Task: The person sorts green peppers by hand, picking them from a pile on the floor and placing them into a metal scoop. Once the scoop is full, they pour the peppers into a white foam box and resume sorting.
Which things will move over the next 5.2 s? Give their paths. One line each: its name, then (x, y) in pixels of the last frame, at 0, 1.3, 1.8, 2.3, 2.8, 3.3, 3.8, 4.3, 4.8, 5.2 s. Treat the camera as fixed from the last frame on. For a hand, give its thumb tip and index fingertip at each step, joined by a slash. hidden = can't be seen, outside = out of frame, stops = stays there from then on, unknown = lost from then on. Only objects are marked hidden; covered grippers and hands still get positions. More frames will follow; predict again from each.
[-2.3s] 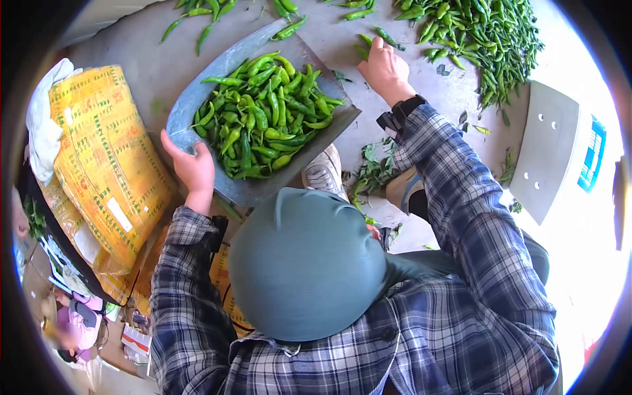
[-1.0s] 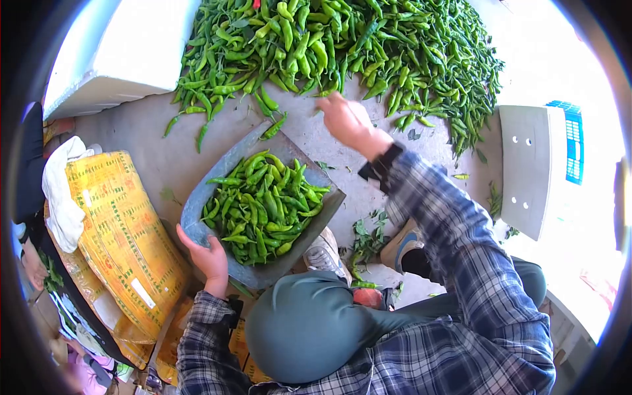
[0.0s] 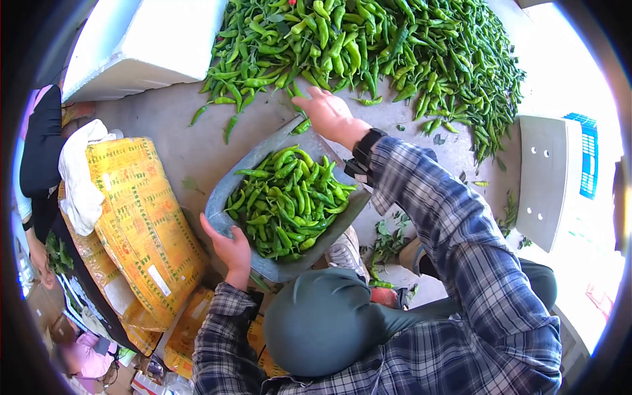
metal scoop: (286, 197) (278, 201) (286, 199) (285, 203) (282, 203) (255, 170) hidden hidden hidden (167, 112)
small dark green pepper: hidden hidden hidden (361, 132) (412, 125) (477, 121) (456, 133) (435, 142) (422, 137) (457, 166)
left hand: (232, 227)/(200, 215) (233, 227)/(201, 215) (232, 227)/(202, 214) (232, 229)/(200, 216) (252, 252)/(246, 238) (227, 256)/(222, 241) unknown
right hand: (311, 112)/(296, 104) (317, 154)/(314, 149) (405, 98)/(400, 86) (364, 139)/(364, 130) (327, 171)/(313, 155) (469, 122)/(464, 110) (457, 141)/(453, 134) (440, 149)/(434, 142) (418, 143)/(421, 131) (461, 177)/(453, 163)

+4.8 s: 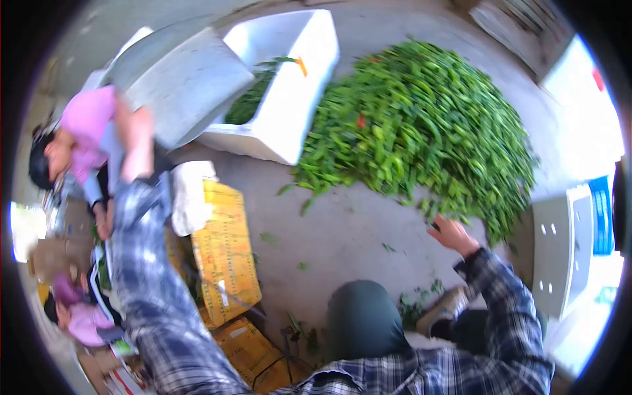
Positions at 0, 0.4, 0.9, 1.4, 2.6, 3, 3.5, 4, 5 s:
metal scoop: (183, 87) (296, 190) (340, 255) (343, 246) (339, 246) (339, 247) (340, 248) (334, 253) (335, 255)
small dark green pepper: (434, 227) (453, 245) (546, 245) hidden hidden hidden hidden hidden hidden
left hand: (136, 109)/(118, 92) (226, 240)/(210, 200) (296, 287)/(283, 259) (302, 274)/(296, 256) (296, 266)/(292, 258) (296, 266)/(292, 258) (296, 268)/(293, 260) (291, 274)/(286, 266) (292, 274)/(288, 266)
right hand: (430, 231)/(435, 224) (455, 252)/(452, 243) (547, 252)/(549, 239) (516, 210)/(514, 202) (429, 214)/(423, 203) (432, 189)/(438, 172) (413, 232)/(411, 226) (375, 204)/(373, 199) (407, 255)/(412, 249)

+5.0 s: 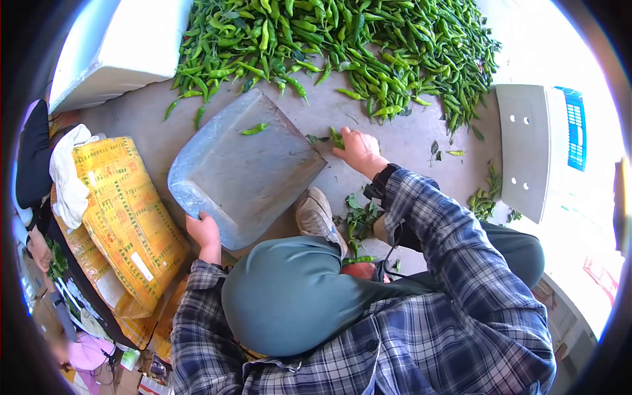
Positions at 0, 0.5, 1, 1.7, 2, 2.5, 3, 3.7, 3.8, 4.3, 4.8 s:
handful of green peppers: (337, 138) (273, 70) (343, 97) (555, 119) hidden hidden hidden hidden hidden hidden hidden
curved green pepper: hidden hidden (335, 136) (335, 136) (335, 136) (335, 136) (335, 136) (309, 153) (286, 195) (256, 186) (256, 186)
right hand: (342, 146)/(348, 138) (278, 76)/(275, 71) (349, 111)/(338, 91) (546, 121)/(547, 115) (553, 102)/(558, 95) (328, 138)/(327, 129) (314, 96)/(316, 97) (322, 158)/(317, 151) (305, 144)/(305, 136) (313, 85)/(301, 74) (330, 107)/(323, 101)

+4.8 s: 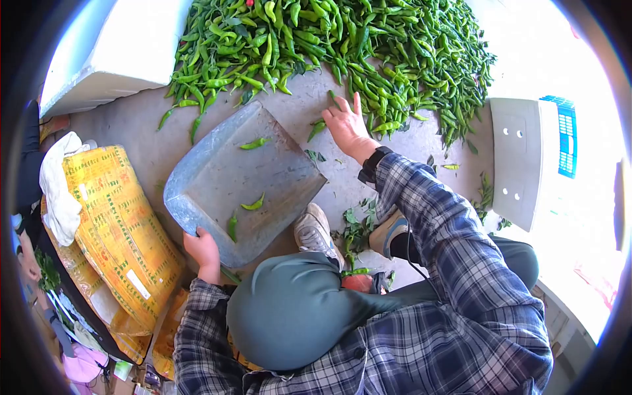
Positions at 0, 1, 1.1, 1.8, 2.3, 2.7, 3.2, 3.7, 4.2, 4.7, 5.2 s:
green pepper: (317, 128) (317, 128) (317, 128) (279, 208) (245, 229) stops
slim green pepper: hidden (340, 165) (345, 178) (369, 261) stops
small green pepper: hidden hidden hidden hidden hidden hidden (351, 156) (340, 159) (353, 155) (355, 199) hidden
right hand: (331, 123)/(324, 117) (343, 165)/(339, 169) (350, 205)/(350, 207) (308, 177)/(305, 170) (358, 160)/(357, 157) (346, 130)/(347, 120) (358, 162)/(358, 166) (343, 160)/(345, 161) (358, 153)/(356, 158) (359, 210)/(352, 204) (362, 137)/(359, 111)

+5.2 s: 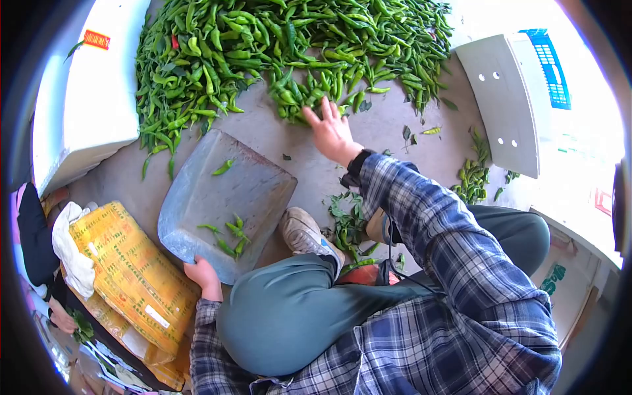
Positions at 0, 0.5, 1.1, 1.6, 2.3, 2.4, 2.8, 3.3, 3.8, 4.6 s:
green pepper: hidden (289, 151) (253, 204) (249, 227) (249, 227) (249, 227) (249, 227) hidden hidden hidden
green pepper: hidden hidden hidden (292, 174) (292, 174) (292, 174) (274, 183) (258, 220) stops
light green pepper: hidden hidden (319, 141) (319, 141) (319, 141) (319, 141) (319, 141) (317, 143) (314, 143) (236, 231)
right hand: (319, 130)/(308, 106) (311, 142)/(311, 138) (269, 185)/(261, 178) (301, 157)/(298, 155) (344, 191)/(350, 186) (335, 178)/(338, 177) (294, 186)/(289, 176) (316, 134)/(317, 138) (315, 150)/(322, 141) (304, 120)/(310, 115)

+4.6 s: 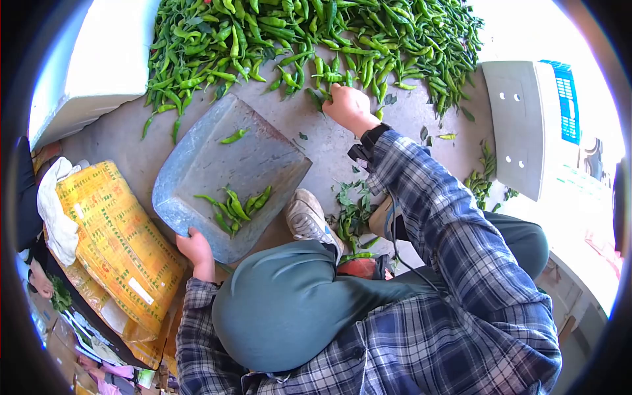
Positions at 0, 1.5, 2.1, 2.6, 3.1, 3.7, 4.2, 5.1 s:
metal scoop: (230, 178) (230, 176) (230, 177) (229, 170) (227, 164) (227, 164) (223, 164) (229, 177)
right hand: (330, 101)/(336, 97) (298, 110)/(290, 98) (342, 67)/(353, 59) unknown

